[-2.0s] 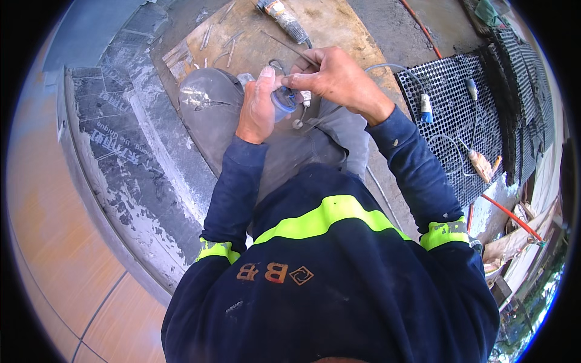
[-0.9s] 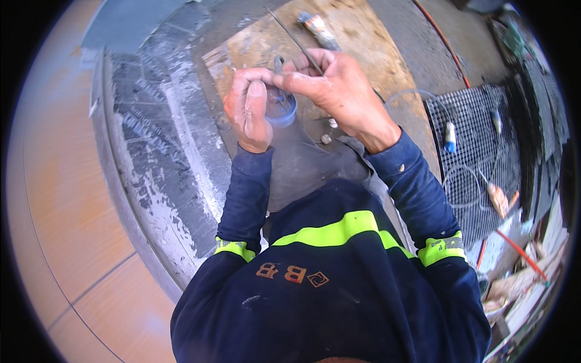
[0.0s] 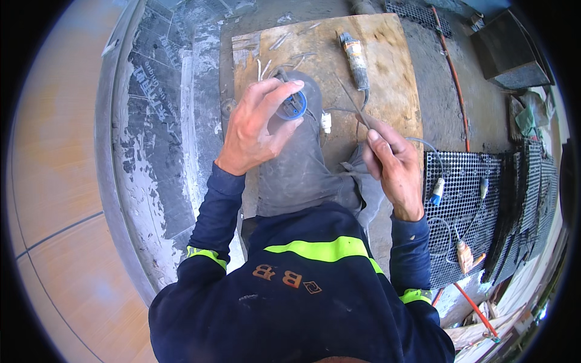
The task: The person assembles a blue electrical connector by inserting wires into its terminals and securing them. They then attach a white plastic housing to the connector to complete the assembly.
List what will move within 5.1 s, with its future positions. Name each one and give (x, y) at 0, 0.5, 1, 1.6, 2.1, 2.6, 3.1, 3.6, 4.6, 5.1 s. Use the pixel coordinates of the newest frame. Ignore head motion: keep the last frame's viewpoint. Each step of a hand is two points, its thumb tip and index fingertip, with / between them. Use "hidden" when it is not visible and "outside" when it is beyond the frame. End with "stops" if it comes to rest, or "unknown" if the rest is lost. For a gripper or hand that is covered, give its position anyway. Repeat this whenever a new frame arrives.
blue electrical connector: (291, 104) (295, 108) (282, 86) (282, 91) (248, 66) (256, 78) (312, 103) (324, 110) (314, 126) (308, 116)
thin bent metal rod: (359, 111) (339, 149) (328, 127) (328, 131) (412, 148) (390, 102) (342, 124) (349, 138) (329, 150) (325, 147)
left hand: (295, 118)/(299, 86) (299, 123)/(299, 87) (295, 102)/(279, 63) (294, 106)/(281, 65) (241, 60)/(236, 38) (253, 78)/(251, 51) (313, 110)/(320, 89) (325, 118)/(335, 99) (314, 132)/(327, 115) (313, 125)/(325, 100)
right hand: (369, 137)/(359, 122) (353, 165)/(345, 157) (340, 147)/(330, 137) (340, 147)/(332, 132) (431, 148)/(428, 119) (397, 118)/(389, 106) (351, 136)/(347, 131) (355, 149)/(351, 145) (336, 169)/(335, 155) (332, 160)/(328, 161)

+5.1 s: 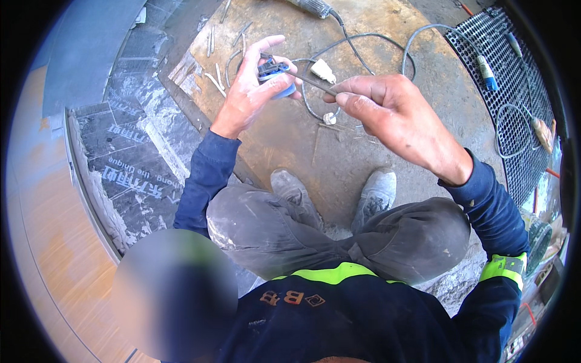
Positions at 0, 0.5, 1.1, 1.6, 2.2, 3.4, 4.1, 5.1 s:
blue electrical connector: (275, 74) (269, 77) (272, 82) (271, 82) (277, 89) (250, 61) (253, 60) (278, 92)
thin bent metal rod: (325, 90) (329, 94) (325, 101) (331, 99) (324, 99) (317, 78) (304, 73) (301, 97)
left hand: (289, 78)/(281, 40) (285, 88)/(283, 45) (287, 96)/(295, 54) (289, 94)/(296, 55) (293, 102)/(299, 61) (263, 72)/(238, 21) (265, 72)/(237, 22) (292, 106)/(290, 61)
right hand: (349, 102)/(347, 108) (356, 115)/(349, 102) (355, 127)/(353, 111) (359, 124)/(360, 108) (364, 119)/(361, 107) (340, 81)/(333, 93) (323, 78)/(324, 77) (344, 123)/(319, 106)

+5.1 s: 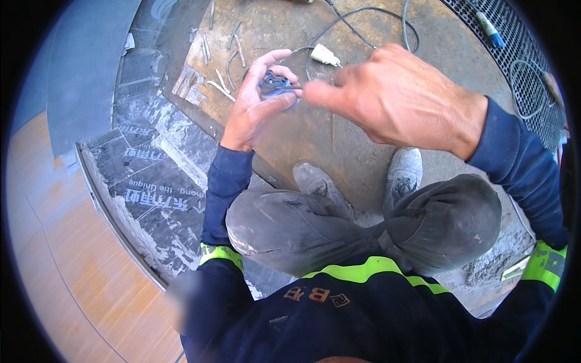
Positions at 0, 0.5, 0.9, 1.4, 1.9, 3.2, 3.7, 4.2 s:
blue electrical connector: (277, 87) (272, 82) (261, 75) (261, 73) (269, 80) (263, 75) (260, 73) (256, 74)
thin bent metal rod: (298, 88) (328, 82) (312, 78) stops
left hand: (293, 98)/(283, 53) (279, 89)/(266, 50) (273, 84)/(252, 40) (272, 84)/(250, 38) (285, 90)/(264, 44) (271, 83)/(246, 39) (272, 82)/(244, 39) (269, 82)/(239, 39)
right hand: (350, 107)/(319, 93) (353, 90)/(346, 78) (334, 80)/(334, 92) (328, 77)/(325, 86) (335, 89)/(333, 83) (330, 76)/(322, 81) (333, 77)/(315, 83) (337, 81)/(317, 87)

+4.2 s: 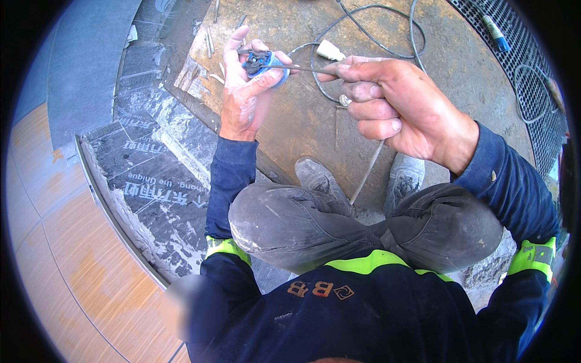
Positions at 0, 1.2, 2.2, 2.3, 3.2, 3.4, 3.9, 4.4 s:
blue electrical connector: (264, 65) (281, 69) (241, 63) (242, 63) (242, 58) (249, 60) (243, 65) (241, 65)
thin bent metal rod: (323, 71) (335, 72) (317, 66) (318, 65) (322, 51) (300, 71) (313, 77) (306, 66)
left hand: (277, 73)/(247, 29) (297, 78)/(265, 30) (224, 77)/(210, 28) (226, 77)/(211, 27) (237, 74)/(205, 26) (244, 74)/(212, 27) (230, 81)/(211, 33) (231, 80)/(208, 33)
right hand: (349, 75)/(328, 80) (347, 78)/(334, 70) (353, 76)/(340, 92) (352, 76)/(338, 93) (352, 50)/(323, 74) (346, 98)/(329, 84) (340, 92)/(320, 82) (333, 76)/(316, 94)

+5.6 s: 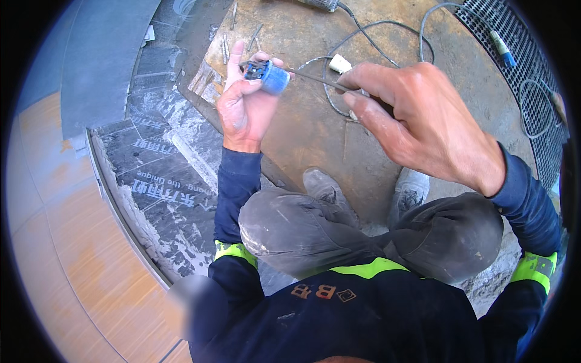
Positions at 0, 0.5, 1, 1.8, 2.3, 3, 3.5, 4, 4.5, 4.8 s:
blue electrical connector: (267, 75) (265, 75) (266, 75) (272, 77) (286, 83) (266, 76) (268, 77) (285, 81) (284, 83) (288, 85)
thin bent metal rod: (333, 84) (312, 91) (312, 90) (316, 91) (320, 92) (319, 88) (321, 87) (348, 80) (352, 95) (364, 85)
left hand: (255, 87)/(243, 45) (250, 88)/(236, 43) (254, 87)/(239, 43) (263, 88)/(246, 42) (275, 90)/(263, 50) (252, 88)/(240, 43) (258, 89)/(244, 43) (301, 95)/(265, 40) (298, 96)/(264, 40) (302, 99)/(268, 44)
right hand: (361, 105)/(357, 91) (334, 98)/(339, 111) (335, 97)/(339, 110) (335, 96)/(332, 112) (368, 109)/(348, 86) (340, 96)/(335, 104) (343, 94)/(333, 103) (388, 90)/(374, 80) (377, 107)/(377, 100) (372, 102)/(375, 97)

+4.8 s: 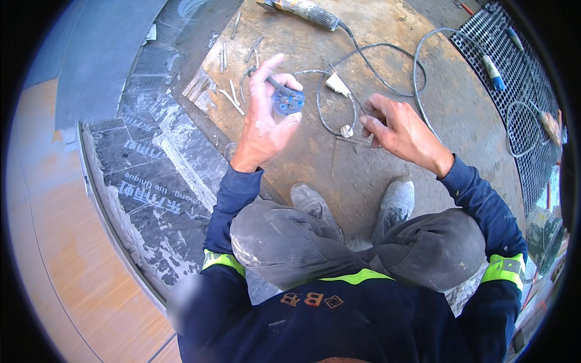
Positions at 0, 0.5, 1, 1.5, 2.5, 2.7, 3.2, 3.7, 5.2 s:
blue electrical connector: (288, 101) (272, 85) (272, 84) (275, 86) (280, 93) (282, 96) (287, 97) (293, 96) (288, 104)
thin bent metal rod: (360, 105) (341, 95) (329, 105) (329, 107) (357, 103) (357, 101) (353, 99) (360, 92) (380, 87)
left hand: (300, 116)/(273, 58) (269, 95)/(251, 48) (266, 96)/(247, 47) (268, 98)/(251, 47) (286, 100)/(264, 58) (292, 104)/(269, 61) (300, 104)/(280, 66) (306, 102)/(288, 70) (304, 104)/(305, 87)
right hand: (366, 122)/(369, 118) (365, 113)/(356, 107) (353, 114)/(342, 117) (352, 119)/(343, 116) (382, 109)/(377, 103) (385, 104)/(380, 98) (384, 112)/(379, 102) (386, 99)/(382, 94) (396, 102)/(379, 97)

